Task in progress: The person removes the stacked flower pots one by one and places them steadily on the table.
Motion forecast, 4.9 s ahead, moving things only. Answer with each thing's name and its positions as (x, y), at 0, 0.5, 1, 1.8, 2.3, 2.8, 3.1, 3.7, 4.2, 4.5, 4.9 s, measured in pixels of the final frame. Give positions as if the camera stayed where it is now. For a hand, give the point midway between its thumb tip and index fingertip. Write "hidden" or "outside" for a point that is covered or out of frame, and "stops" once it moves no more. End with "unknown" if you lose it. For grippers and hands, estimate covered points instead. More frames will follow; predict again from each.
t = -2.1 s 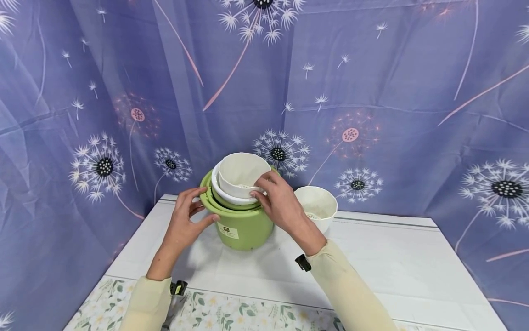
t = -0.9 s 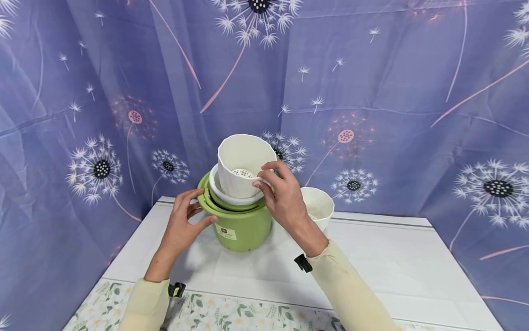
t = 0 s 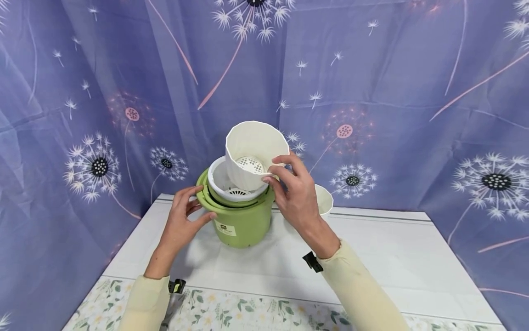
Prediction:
cream faceted flower pot: (255, 154) (266, 154) (278, 156) (300, 163) (310, 168) (318, 171) (325, 173) (336, 174) (349, 176) (354, 177) (360, 179)
right hand: (268, 177) (277, 178) (288, 182) (309, 189) (318, 193) (327, 196) (332, 197) (345, 198) (357, 199) (362, 198) (369, 200)

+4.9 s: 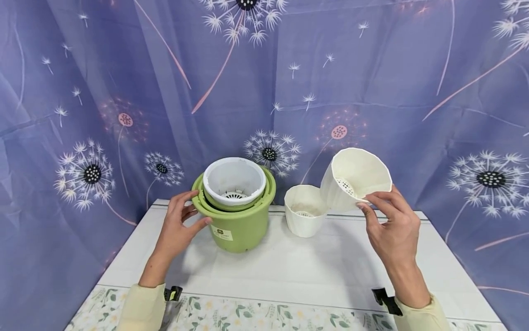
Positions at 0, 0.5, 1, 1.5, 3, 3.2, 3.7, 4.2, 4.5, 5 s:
cream faceted flower pot: (355, 179) (362, 181) (364, 188) (367, 196) (359, 213) stops
right hand: (365, 200) (372, 202) (375, 205) (376, 211) (369, 224) (368, 225) (368, 224) (369, 224) (368, 218) (365, 214)

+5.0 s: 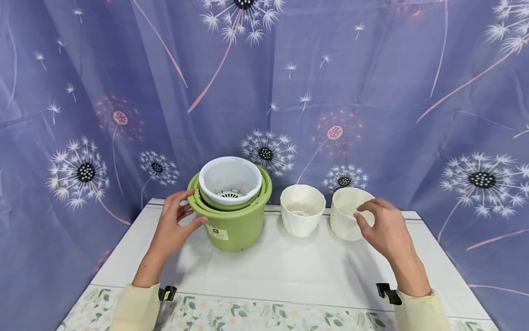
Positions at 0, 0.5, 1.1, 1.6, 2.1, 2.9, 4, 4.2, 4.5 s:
right hand: (360, 214) (356, 210) (347, 208) (338, 208) (326, 206) (307, 202) (285, 200) (281, 200) (272, 200)

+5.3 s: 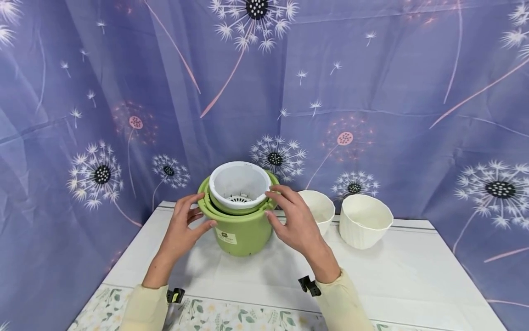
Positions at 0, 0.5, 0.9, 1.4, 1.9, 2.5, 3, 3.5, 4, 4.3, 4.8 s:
right hand: (268, 202) (260, 201) (254, 201) (252, 202) stops

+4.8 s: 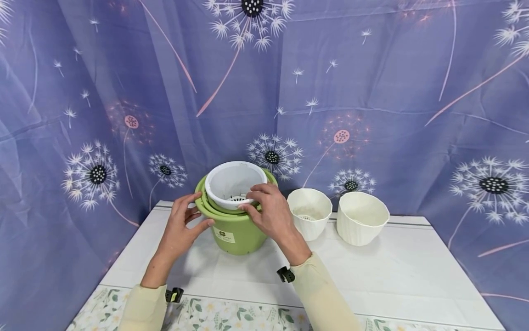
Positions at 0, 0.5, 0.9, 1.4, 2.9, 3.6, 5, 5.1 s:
white round-rimmed flower pot with green label: (236, 186) (236, 185) (236, 183) (236, 182) (239, 175) (242, 169) (265, 165) (268, 165)
right hand: (246, 204) (246, 201) (246, 200) (246, 199) (248, 190) (253, 187) (277, 193) (279, 193)

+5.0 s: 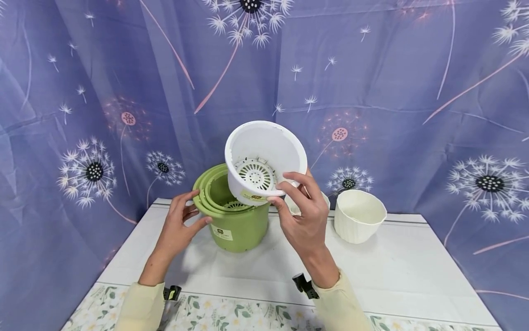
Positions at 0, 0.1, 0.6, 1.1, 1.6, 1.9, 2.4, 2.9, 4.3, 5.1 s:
white round-rimmed flower pot with green label: (264, 163) (267, 163) (276, 167) (287, 169) (302, 169) (312, 169) (325, 171) (341, 173) (385, 172) (409, 176)
right hand: (275, 191) (277, 191) (287, 196) (297, 199) (311, 200) (322, 199) (333, 201) (350, 202) (393, 196) (417, 196)

